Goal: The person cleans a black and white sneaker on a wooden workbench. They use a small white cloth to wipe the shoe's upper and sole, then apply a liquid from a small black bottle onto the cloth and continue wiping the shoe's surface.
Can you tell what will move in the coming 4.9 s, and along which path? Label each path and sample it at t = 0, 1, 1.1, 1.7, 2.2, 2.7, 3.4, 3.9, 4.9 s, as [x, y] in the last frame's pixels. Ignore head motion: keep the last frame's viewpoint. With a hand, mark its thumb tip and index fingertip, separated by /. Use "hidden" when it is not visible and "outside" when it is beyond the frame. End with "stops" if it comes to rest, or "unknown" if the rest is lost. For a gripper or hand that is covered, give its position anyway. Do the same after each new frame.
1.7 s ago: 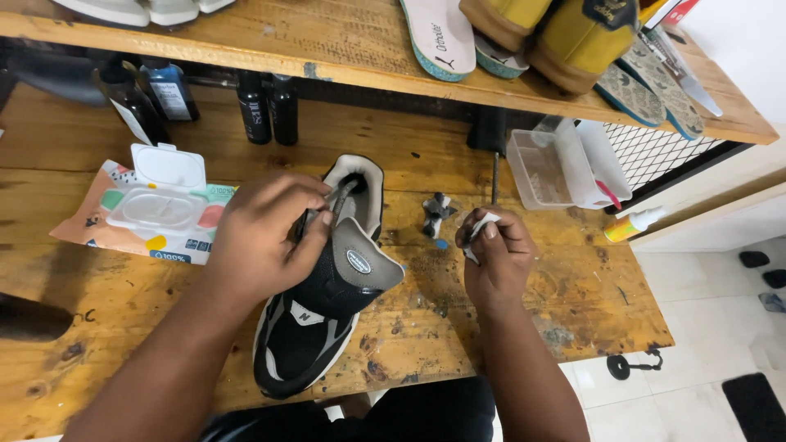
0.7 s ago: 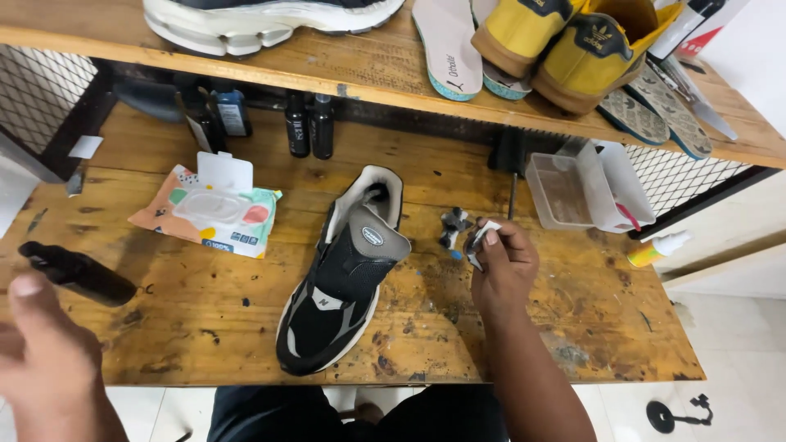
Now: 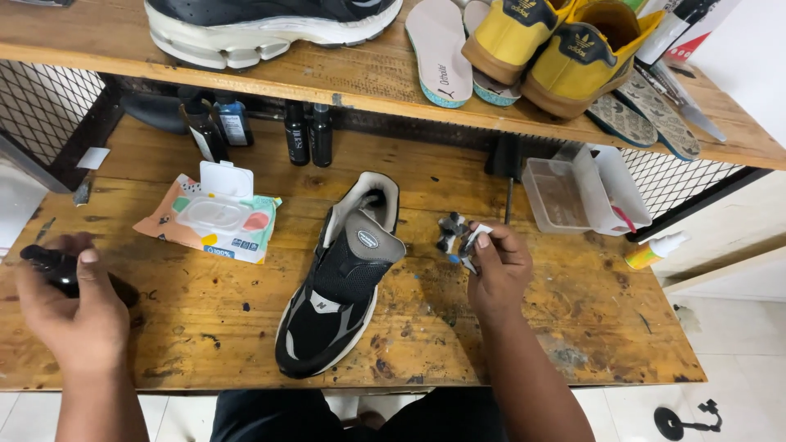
small white cloth: [474, 243] [452, 255] [446, 262] [447, 365] [451, 398] outside stops
black spray bottle: [76, 276] [255, 393] [280, 414] [379, 434] [408, 435] outside stops
left hand: [84, 255]/[69, 246] [256, 411]/[291, 376] [281, 439]/[314, 407] [388, 435]/outside [426, 440]/[418, 438] outside/[419, 423] outside/[417, 420] outside/[415, 427] outside/[417, 433]
right hand: [483, 240]/[486, 231] [454, 256]/[459, 243] [450, 267]/[454, 256] [448, 368]/[453, 352] [450, 402]/[454, 385] outside/[441, 432] outside/[438, 434] outside/[433, 433] outside/[439, 431]

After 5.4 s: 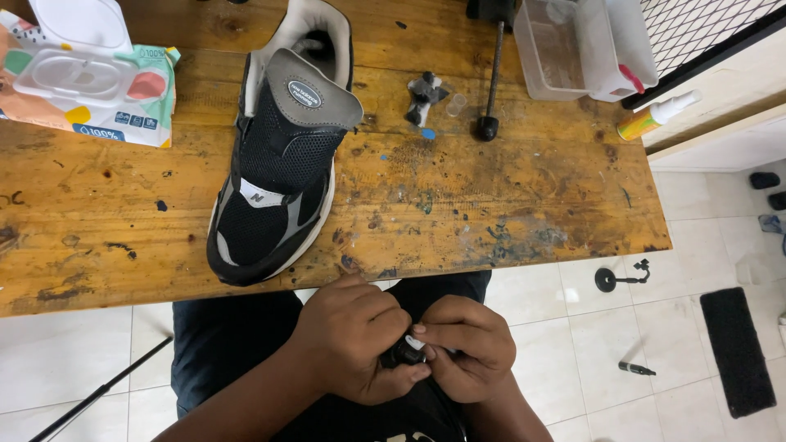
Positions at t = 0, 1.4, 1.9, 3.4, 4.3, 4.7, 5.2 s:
small white cloth: [418, 343] [418, 345] [418, 347] [417, 348] [438, 289] [433, 280] [429, 275]
black spray bottle: [403, 351] [396, 350] [397, 352] [396, 351] [333, 391] outside outside
left hand: [428, 367]/[394, 337] [418, 361]/[393, 336] [415, 362]/[392, 336] [419, 365]/[392, 337] [349, 427]/[355, 393] outside/[71, 349] outside
right hand: [430, 342]/[418, 330] [429, 343]/[419, 333] [428, 346]/[418, 333] [428, 347]/[418, 334] [446, 288]/[438, 278] [440, 282]/[434, 274] [436, 275]/[430, 266]

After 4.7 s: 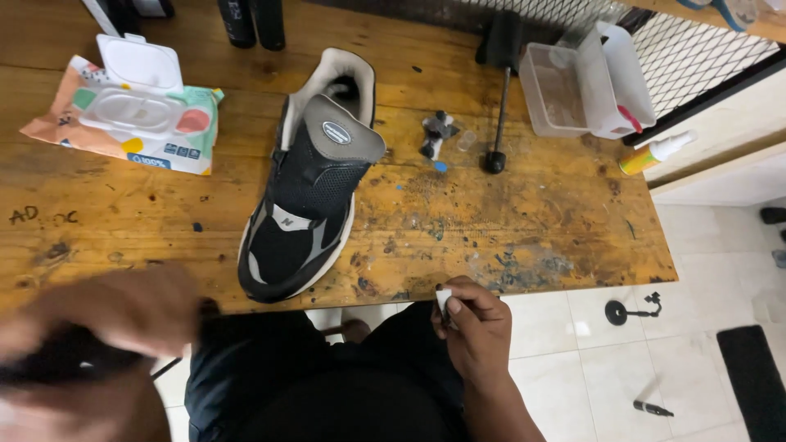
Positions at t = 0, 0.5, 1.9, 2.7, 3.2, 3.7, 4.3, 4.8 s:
small white cloth: [443, 300] [440, 294] [435, 277] [436, 277] [437, 272] [439, 268] [438, 268] [435, 263]
black spray bottle: [68, 359] [6, 250] outside [24, 201] stops
left hand: [17, 400]/[129, 342] outside/[6, 247] [58, 171]/[11, 155] outside [275, 221]/[246, 155] [360, 184]/[358, 117] [301, 133]/[326, 143] [336, 166]/[323, 150]
right hand: [450, 301]/[444, 294] [447, 295]/[440, 286] [442, 279]/[437, 269] [443, 277]/[437, 269] [444, 272]/[438, 265] [445, 269]/[440, 262] [445, 268]/[440, 262] [442, 263]/[438, 257]

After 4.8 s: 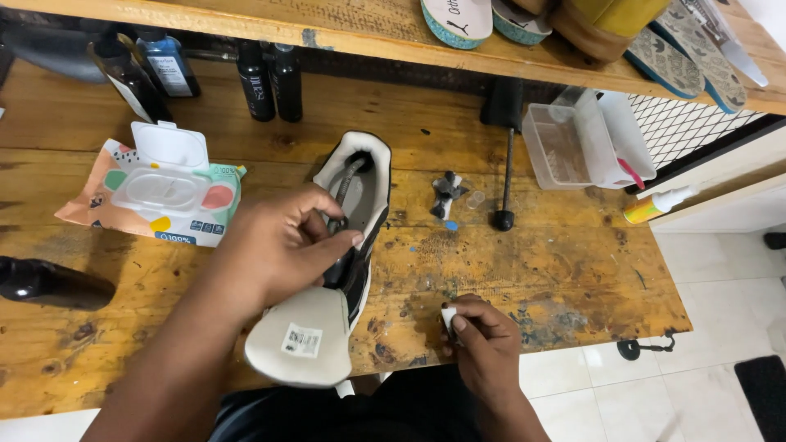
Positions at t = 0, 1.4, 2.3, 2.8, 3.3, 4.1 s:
black and white sneaker: [329, 264] [336, 276] [340, 289] stops
small white cloth: [448, 319] [465, 202] [467, 221] [451, 232] [433, 240] [424, 245]
left hand: [354, 238]/[341, 222] [328, 212]/[324, 216] [337, 219]/[337, 224] stops
right hand: [456, 319]/[451, 313] [474, 201]/[470, 194] [474, 224]/[480, 220] [452, 236]/[465, 234] [436, 247]/[448, 244] [426, 252]/[434, 245]

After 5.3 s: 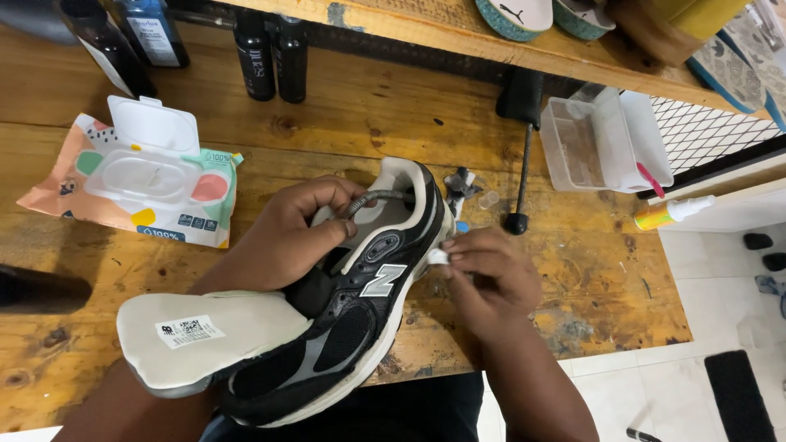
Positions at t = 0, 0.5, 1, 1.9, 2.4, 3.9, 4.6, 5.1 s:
small white cloth: [437, 257] [413, 261] [412, 259] [419, 258] [415, 259] hidden hidden hidden
right hand: [441, 264]/[453, 265] [425, 267]/[420, 260] [420, 260]/[417, 256] [421, 262]/[417, 260] [417, 258]/[414, 263] [422, 260]/[420, 269] [419, 257]/[419, 269] [424, 254]/[422, 266]

